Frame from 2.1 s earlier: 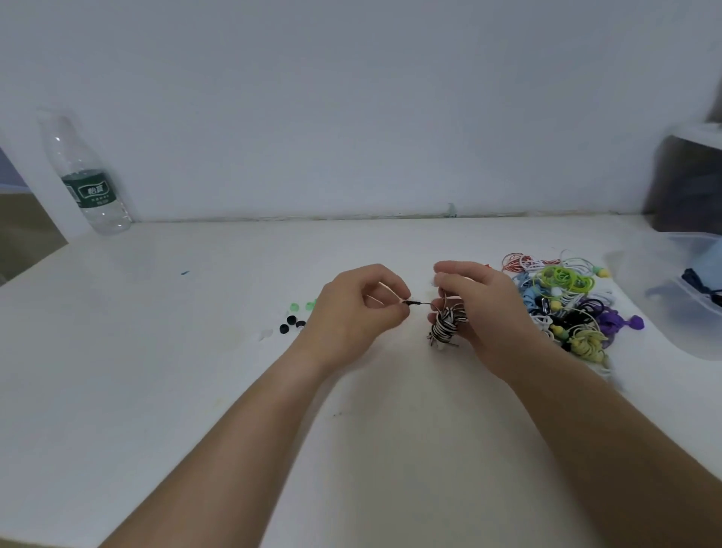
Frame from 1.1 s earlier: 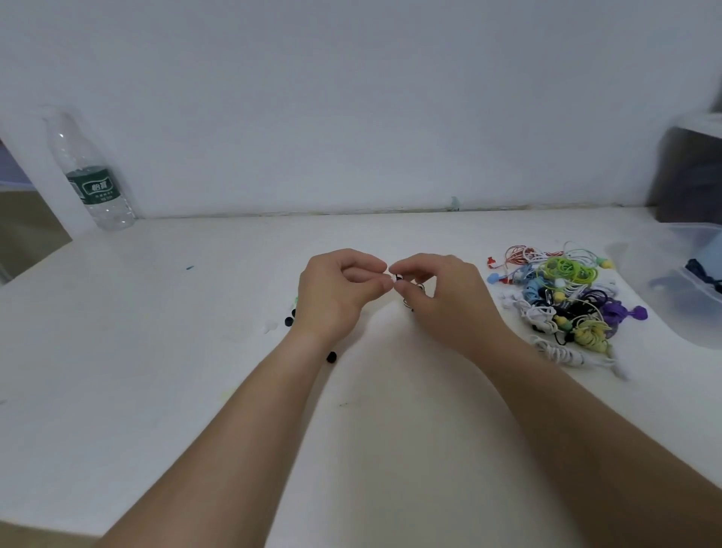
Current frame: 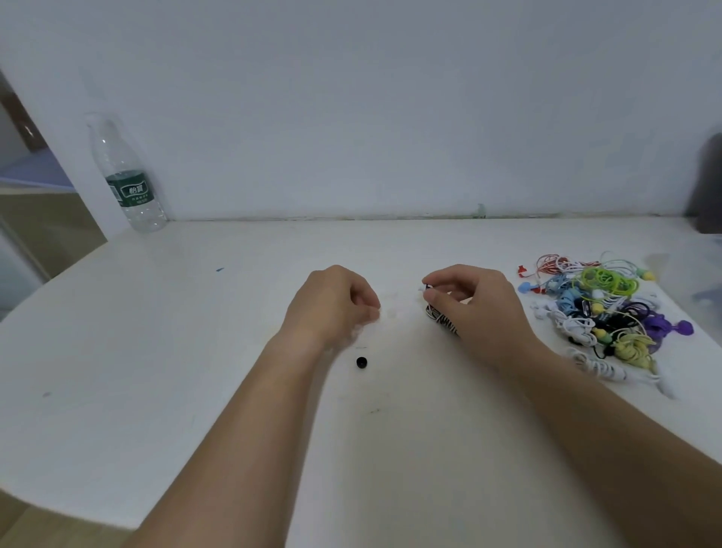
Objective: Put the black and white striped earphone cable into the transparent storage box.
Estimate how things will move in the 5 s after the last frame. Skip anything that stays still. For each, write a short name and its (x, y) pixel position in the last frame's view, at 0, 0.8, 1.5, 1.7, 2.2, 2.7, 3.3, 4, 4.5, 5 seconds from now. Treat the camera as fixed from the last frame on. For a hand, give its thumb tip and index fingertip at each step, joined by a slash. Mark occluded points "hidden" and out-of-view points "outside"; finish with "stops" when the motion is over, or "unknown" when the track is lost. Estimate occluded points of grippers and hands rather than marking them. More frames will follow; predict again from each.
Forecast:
white ear tip: hidden (404, 280) (414, 285) (417, 286) (418, 287) (422, 292) (427, 301) (424, 289) stops
left hand: (373, 312)/(378, 311) (402, 293)/(403, 276) (407, 290)/(413, 277) (408, 291)/(412, 279) (408, 294)/(416, 282) (415, 299)/(419, 286) (422, 310)/(422, 295) (417, 296)/(419, 285) stops
right hand: (428, 291)/(423, 286) (434, 287)/(432, 277) (430, 287)/(426, 277) (430, 287)/(426, 278) (429, 288)/(426, 279) (434, 293)/(426, 283) (438, 302)/(430, 291) (434, 292)/(430, 282) stops

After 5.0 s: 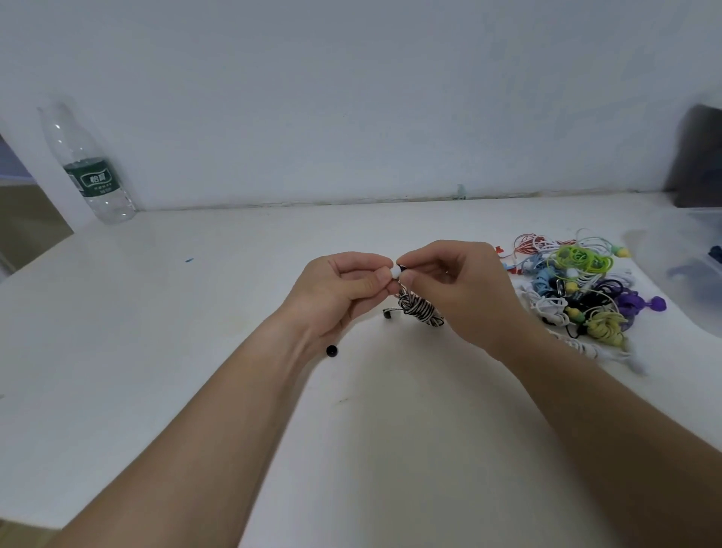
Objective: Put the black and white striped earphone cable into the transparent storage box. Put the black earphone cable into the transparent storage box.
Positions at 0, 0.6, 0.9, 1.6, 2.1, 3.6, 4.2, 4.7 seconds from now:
black and white striped earphone cable: (420, 308) (417, 307) (416, 308) (396, 312) (402, 299) outside stops
black earphone cable: (587, 302) (587, 302) (587, 302) (587, 302) (587, 302) (587, 302) (570, 300) (576, 246)
left hand: (388, 277)/(392, 267) (387, 267)/(394, 264) (386, 268)/(394, 268) (382, 268)/(382, 263) (375, 267)/(394, 271) outside (552, 289)/(560, 296) (571, 291)/(549, 280)
right hand: (405, 274)/(401, 264) (399, 275)/(397, 262) (399, 278)/(396, 266) (389, 294)/(397, 265) (387, 306)/(394, 306) outside (626, 296)/(639, 299) (618, 219)/(627, 201)

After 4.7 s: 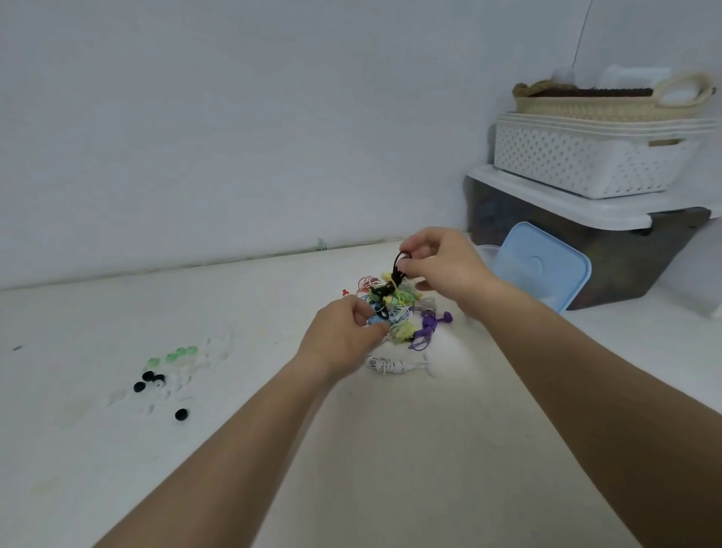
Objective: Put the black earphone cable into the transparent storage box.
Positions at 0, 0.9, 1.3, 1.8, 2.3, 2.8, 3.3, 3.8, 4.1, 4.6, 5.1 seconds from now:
black earphone cable: (388, 285) (342, 230) (327, 288) (267, 340) (274, 347) (265, 354) (260, 357) (287, 350) stops
black ear tip: (182, 415) (182, 415) (182, 415) (182, 415) (182, 415) (182, 415) (211, 371) (237, 331) (252, 310) stops
left hand: (385, 321)/(372, 314) (341, 280)/(349, 280) (269, 316)/(277, 302) (237, 333)/(245, 318) (240, 355)/(229, 334) (196, 364)/(202, 362) (175, 410)/(188, 417) (255, 318)/(255, 309) (249, 318)/(251, 304) (248, 319)/(250, 304) (247, 323)/(246, 309)
right hand: (401, 265)/(402, 252) (361, 212)/(368, 201) (348, 269)/(351, 264) (247, 323)/(228, 315) (237, 328)/(232, 319) (246, 333)/(239, 325) (245, 338)/(238, 331) (273, 315)/(272, 305) (267, 313)/(267, 304) stops

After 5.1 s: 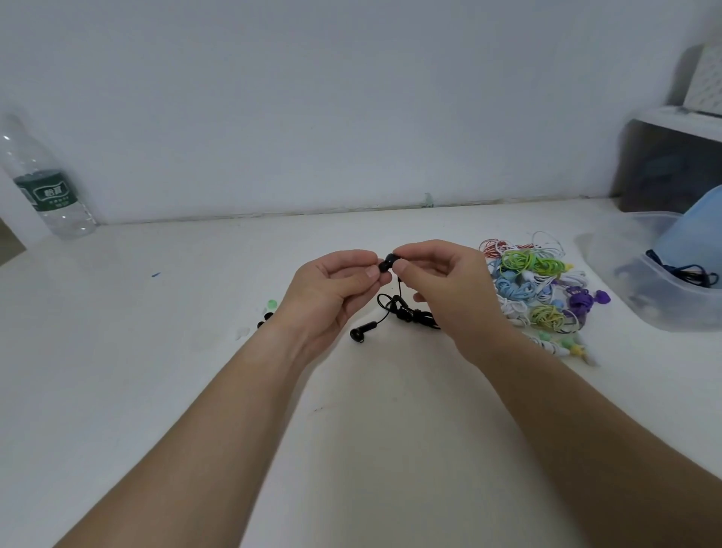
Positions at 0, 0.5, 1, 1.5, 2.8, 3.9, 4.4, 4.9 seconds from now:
black earphone cable: (407, 313) (409, 313) (404, 313) (409, 318) (372, 302) (386, 309) (399, 313) (401, 313)
black ear tip: (384, 267) (383, 272) (382, 267) (397, 265) hidden hidden (377, 297) (377, 297)
black ear tip: (267, 316) (267, 316) (267, 316) (267, 316) (267, 316) hidden (365, 260) (373, 264)
left hand: (376, 275)/(376, 260) (375, 279)/(376, 266) (375, 274)/(373, 260) (381, 301)/(374, 303) (266, 290)/(267, 288) (263, 314)/(277, 312) (361, 273)/(360, 255) (365, 275)/(369, 259)
right hand: (399, 264)/(394, 254) (396, 271)/(392, 262) (395, 268)/(394, 256) (392, 273)/(396, 261) (370, 287)/(353, 277) (379, 280)/(365, 276) (394, 267)/(384, 258) (393, 266)/(385, 257)

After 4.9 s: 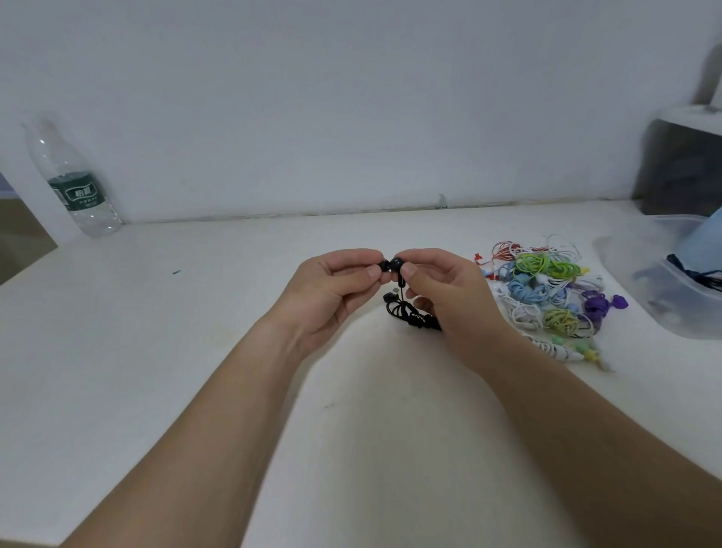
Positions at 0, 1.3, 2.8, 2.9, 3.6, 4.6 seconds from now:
black earphone cable: (412, 314) (412, 328) (415, 328) (415, 329) (407, 335) (412, 326)
black ear tip: (388, 297) (384, 317) (385, 319) (386, 325) hidden hidden
black ear tip: (385, 266) (387, 283) (393, 277) (394, 278) (392, 277) (389, 264)
left hand: (377, 275)/(381, 260) (382, 291)/(384, 275) (386, 285)/(390, 273) (390, 284)/(394, 276) (389, 282)/(393, 273) (383, 269)/(393, 259)
right hand: (404, 268)/(397, 258) (401, 281)/(392, 279) (405, 274)/(396, 273) (406, 276)/(394, 276) (403, 278)/(394, 278) (412, 266)/(406, 263)

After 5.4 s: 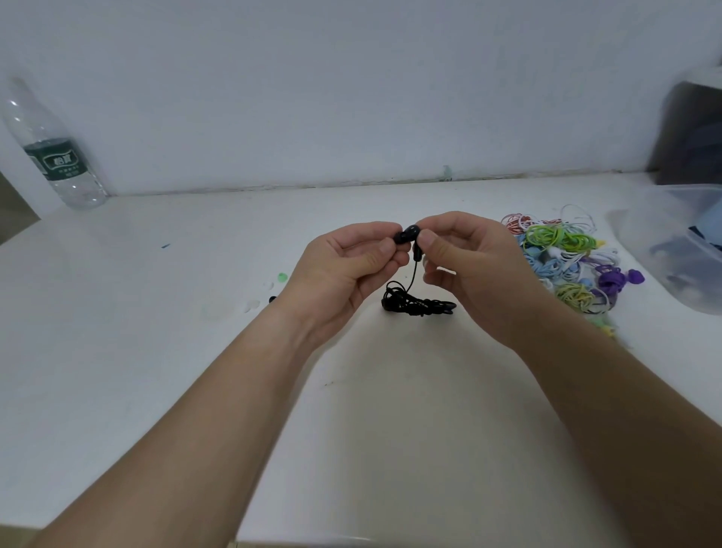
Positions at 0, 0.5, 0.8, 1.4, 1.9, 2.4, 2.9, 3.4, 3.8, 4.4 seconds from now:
black earphone cable: (415, 304) (416, 307) (417, 309) (416, 310) (417, 318) (414, 315) (415, 311) (412, 310) (403, 311) (465, 243)
black ear tip: (400, 237) (399, 242) (401, 246) (401, 245) (404, 257) (403, 251) (403, 245) (406, 243) hidden hidden
left hand: (391, 248)/(398, 232) (392, 252)/(398, 238) (395, 255)/(402, 241) (391, 254)/(398, 243) (397, 267)/(405, 255) (397, 261)/(400, 251) (394, 255)/(397, 240) (397, 245)/(400, 235) (374, 241)/(398, 230) (430, 211)/(430, 222)
right hand: (419, 239)/(413, 233) (416, 243)/(412, 240) (417, 247)/(410, 244) (415, 247)/(407, 245) (419, 258)/(410, 252) (416, 253)/(405, 253) (415, 247)/(405, 247) (413, 249)/(408, 240) (393, 325)/(384, 272) (445, 244)/(456, 251)

